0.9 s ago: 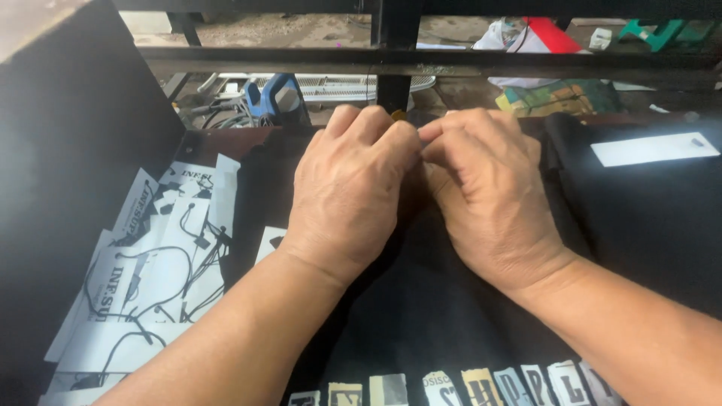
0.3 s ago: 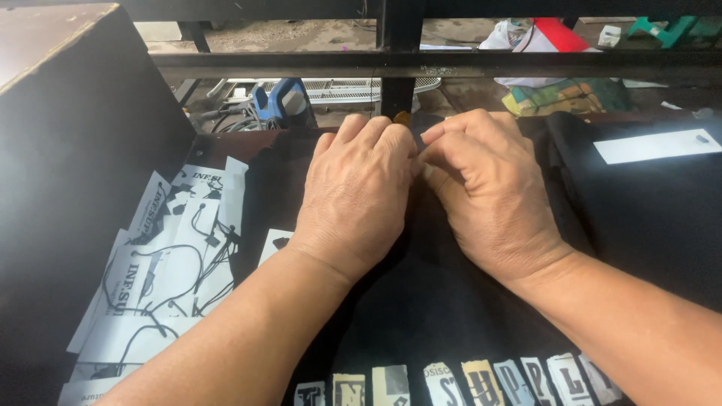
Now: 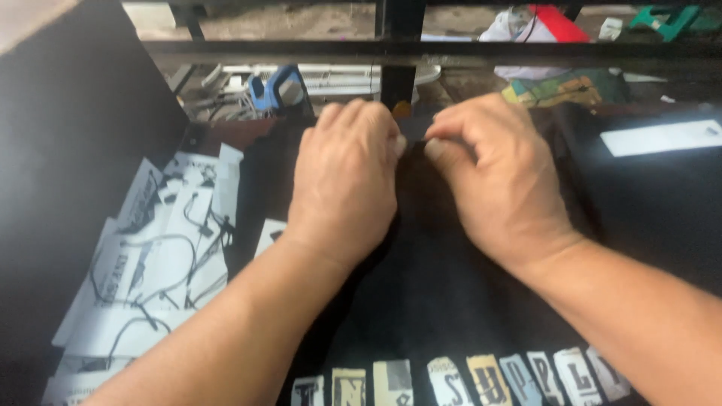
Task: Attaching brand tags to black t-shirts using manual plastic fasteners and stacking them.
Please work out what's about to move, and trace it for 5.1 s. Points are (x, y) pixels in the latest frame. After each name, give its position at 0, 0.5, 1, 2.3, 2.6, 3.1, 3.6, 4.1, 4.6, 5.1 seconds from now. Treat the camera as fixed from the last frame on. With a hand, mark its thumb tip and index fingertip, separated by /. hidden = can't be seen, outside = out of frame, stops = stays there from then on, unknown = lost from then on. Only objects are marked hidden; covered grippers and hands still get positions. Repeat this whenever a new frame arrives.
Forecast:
black t-shirt with collage lettering: (426, 282) (422, 281) (426, 283) (415, 268) (414, 272) (416, 274) stops
left hand: (397, 140)/(391, 146) (387, 138)/(384, 151) (389, 145)/(385, 149) (387, 139)/(386, 152) (386, 138)/(385, 148) (382, 138)/(384, 148) (390, 138)/(389, 150) (397, 139)/(393, 152) (391, 133)/(395, 148) (380, 124)/(380, 137)
right hand: (434, 145)/(433, 144) (434, 149)/(433, 150) (434, 149)/(435, 158) stops

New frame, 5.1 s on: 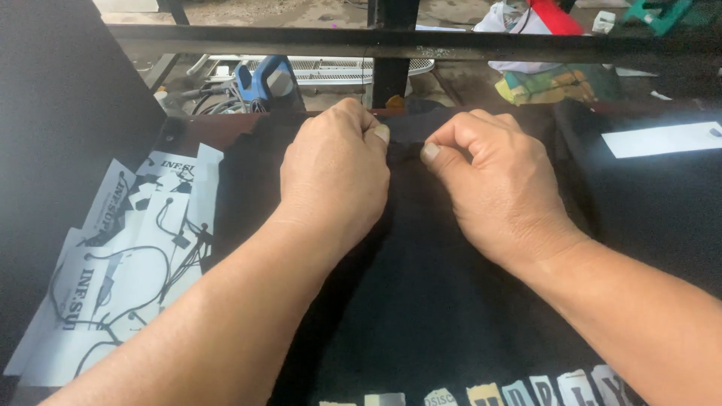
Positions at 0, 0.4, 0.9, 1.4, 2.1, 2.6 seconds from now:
left hand: (376, 127)/(375, 140) (380, 125)/(383, 135) (395, 124)/(387, 154) (396, 135)/(387, 163) (375, 119)/(382, 144) (367, 116)/(374, 138)
right hand: (432, 148)/(431, 163) (432, 148)/(431, 157) (416, 143)/(418, 148) (406, 145)/(417, 151) (428, 150)/(424, 142) (428, 140)/(421, 148)

